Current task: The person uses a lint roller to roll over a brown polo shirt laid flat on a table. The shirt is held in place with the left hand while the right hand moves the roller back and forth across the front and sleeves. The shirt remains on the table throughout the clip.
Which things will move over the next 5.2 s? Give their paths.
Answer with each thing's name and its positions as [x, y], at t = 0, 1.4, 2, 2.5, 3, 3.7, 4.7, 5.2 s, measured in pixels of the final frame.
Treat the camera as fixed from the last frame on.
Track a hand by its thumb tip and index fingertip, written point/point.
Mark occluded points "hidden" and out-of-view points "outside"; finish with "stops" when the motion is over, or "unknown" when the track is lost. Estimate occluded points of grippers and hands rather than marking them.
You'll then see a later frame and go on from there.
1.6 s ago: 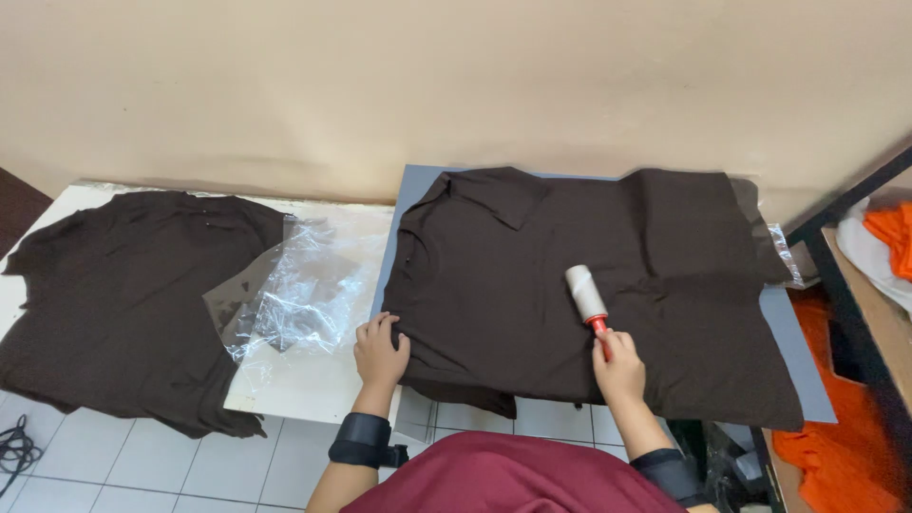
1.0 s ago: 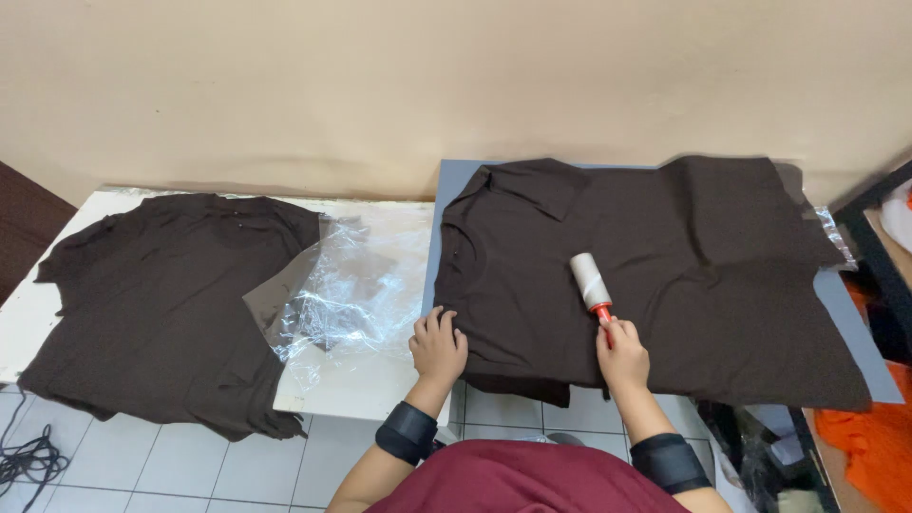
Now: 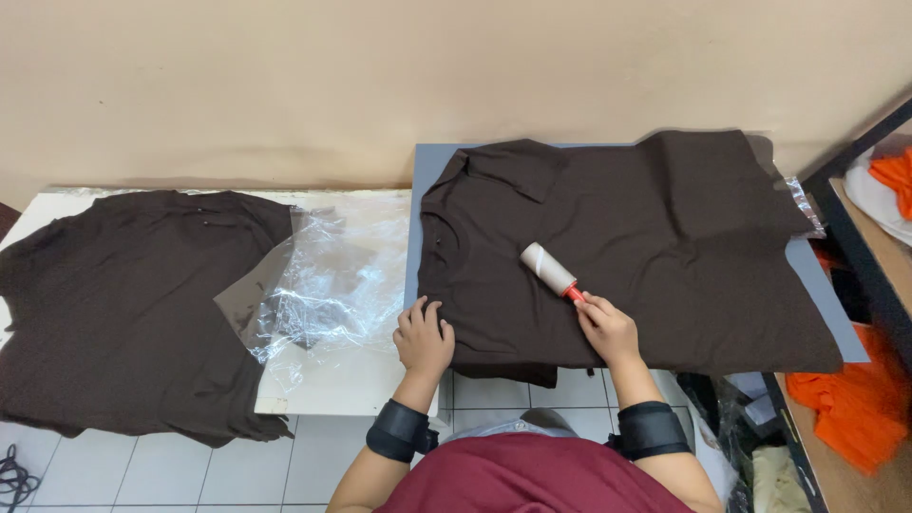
lint roller with red handle: [557, 276] [657, 268] [649, 278] [653, 273] [640, 269] [646, 263] [650, 258] [640, 267]
left hand: [443, 326]/[437, 305] [443, 321]/[435, 302] [474, 319]/[450, 299] [470, 325]/[447, 306] [467, 316]/[446, 299] [462, 315]/[446, 302] [460, 310]/[448, 300] [457, 309]/[446, 300]
right hand: [578, 308]/[580, 303] [670, 306]/[668, 299] [659, 317]/[657, 306] [663, 313]/[661, 302] [656, 311]/[652, 301] [656, 308]/[652, 297] [665, 299]/[662, 289] [665, 310]/[661, 298]

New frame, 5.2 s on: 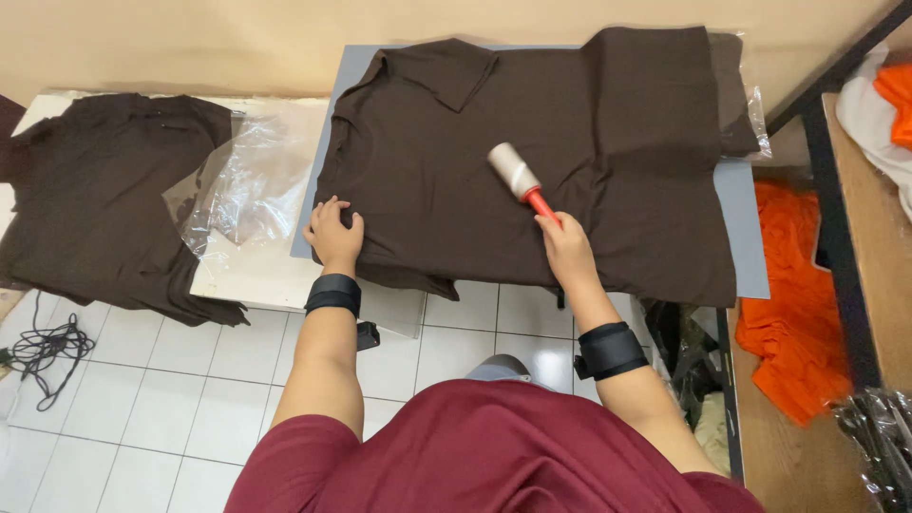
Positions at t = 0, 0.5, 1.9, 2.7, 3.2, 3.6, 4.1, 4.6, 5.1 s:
lint roller with red handle: [522, 182] [500, 192] [544, 172] [513, 189] [546, 179] [521, 195] [525, 207] [538, 209] [540, 204]
left hand: [356, 217]/[347, 208] [355, 216]/[347, 207] [354, 216]/[347, 208] [352, 220]/[348, 214] [357, 225]/[351, 216] [365, 237]/[356, 220] [350, 248]/[349, 230] stops
right hand: [544, 229]/[540, 216] [533, 233]/[526, 222] [549, 221]/[549, 209] [536, 236]/[531, 223] [549, 230]/[547, 220] [547, 244]/[539, 232] [551, 253]/[542, 234] [558, 254]/[553, 234] [558, 248]/[560, 231]

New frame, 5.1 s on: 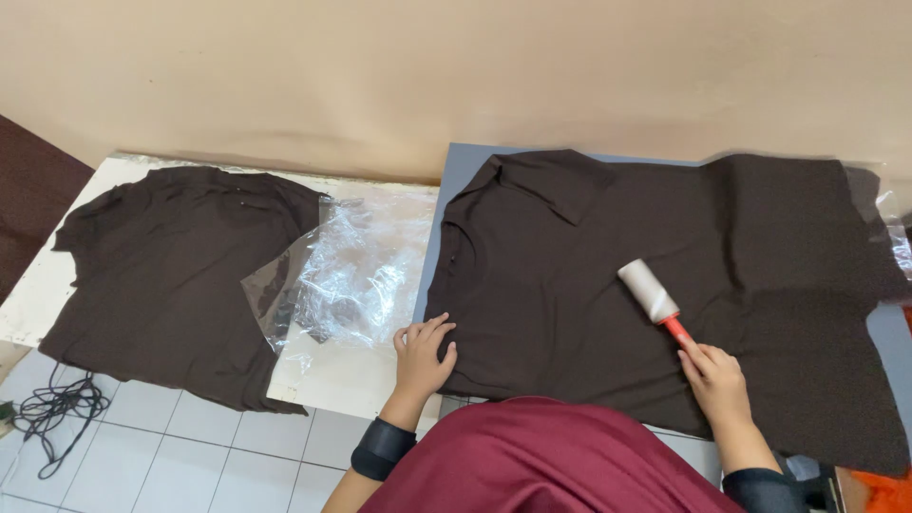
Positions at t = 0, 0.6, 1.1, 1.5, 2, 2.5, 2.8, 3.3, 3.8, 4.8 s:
lint roller with red handle: [658, 304] [673, 294] [670, 291] [673, 285] [670, 283] [670, 284] [667, 279] [671, 280] [671, 281] [634, 282]
left hand: [453, 347]/[452, 327] [442, 345]/[440, 328] [439, 344]/[436, 323] [440, 338]/[435, 318] [442, 340]/[437, 321] [444, 338]/[439, 317] [443, 334]/[438, 315] [446, 332]/[442, 313] [445, 336]/[440, 316] [450, 330]/[445, 310]
right hand: [683, 355]/[686, 338] [680, 347]/[686, 329] [680, 342]/[684, 324] [683, 334]/[687, 315] [683, 335]/[686, 316] [684, 337]/[687, 318] [680, 332]/[685, 314] [684, 332]/[689, 313] [684, 333]/[689, 315] [651, 338]/[652, 316]

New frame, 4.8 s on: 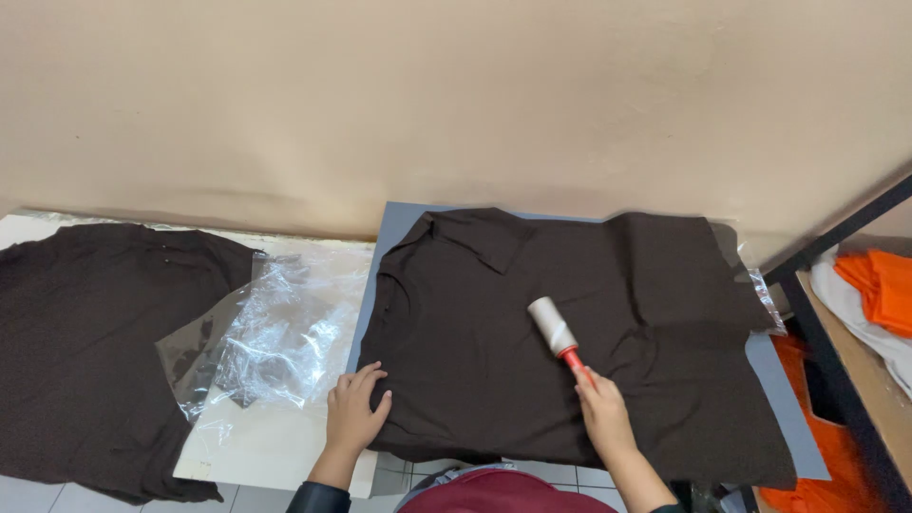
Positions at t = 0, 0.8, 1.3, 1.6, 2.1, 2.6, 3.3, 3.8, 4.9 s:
lint roller with red handle: [560, 338] [472, 377] [583, 346] [552, 366] [585, 346] [597, 345] [410, 391] [553, 356] [578, 351]
right hand: [579, 391]/[577, 369] [516, 421]/[498, 399] [596, 397]/[596, 375] [576, 412]/[574, 393] [592, 395]/[593, 373] [606, 394]/[609, 373] [445, 439]/[431, 420] [557, 409]/[561, 389] [597, 401]/[593, 382]

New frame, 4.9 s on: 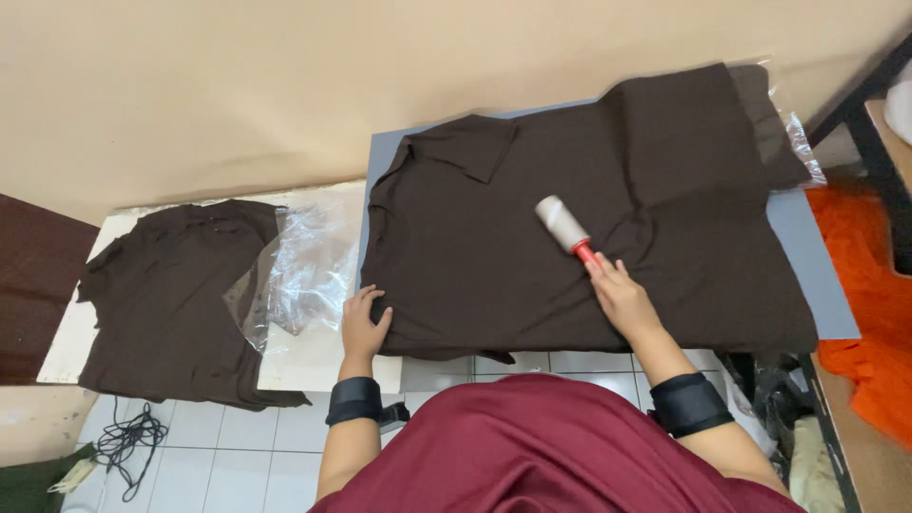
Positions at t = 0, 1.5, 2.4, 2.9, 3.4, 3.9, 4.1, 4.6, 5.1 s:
lint roller with red handle: [571, 235] [564, 225] [422, 293] [616, 272] [555, 275] [549, 258] [539, 265] [541, 256] [574, 225]
left hand: [389, 310]/[382, 294] [382, 305]/[371, 288] [391, 299]/[389, 282] [395, 302]/[390, 283] [380, 305]/[373, 288] [379, 311]/[371, 294] [373, 311]/[364, 294] stops
right hand: [596, 282]/[588, 263] [588, 269]/[581, 252] [463, 333]/[445, 317] [601, 322]/[605, 304] [590, 325]/[579, 310] [589, 296]/[578, 281] [581, 307]/[568, 293] [581, 298]/[571, 282] [591, 279]/[585, 262]

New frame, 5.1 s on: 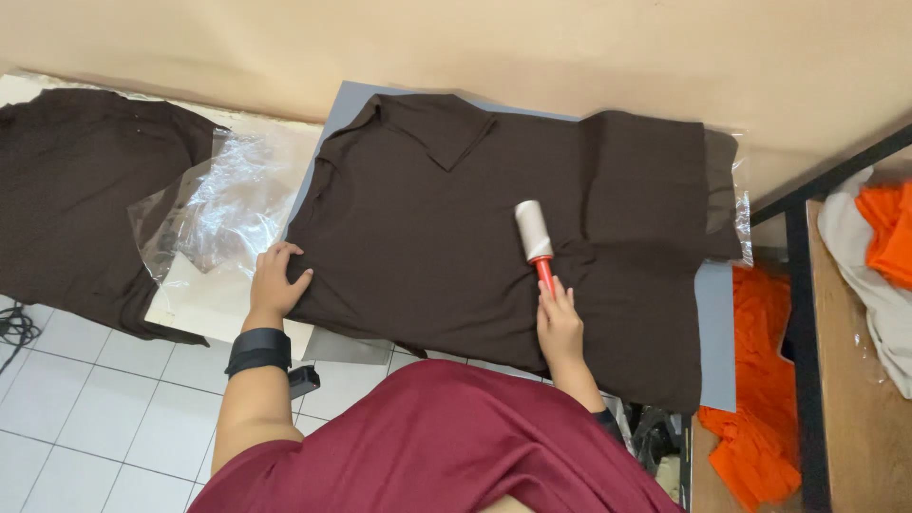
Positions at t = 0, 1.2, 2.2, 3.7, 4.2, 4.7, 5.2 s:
lint roller with red handle: [537, 244] [367, 280] [495, 276] [526, 264] [568, 253] stops
left hand: [309, 275]/[299, 254] [333, 279]/[324, 256] [323, 279]/[314, 257] [315, 273]/[310, 263] [330, 269]/[323, 257] stops
right hand: [539, 301]/[537, 282] [393, 333]/[382, 314] [527, 323]/[518, 306] [545, 314]/[544, 299] [571, 300]/[578, 285] stops

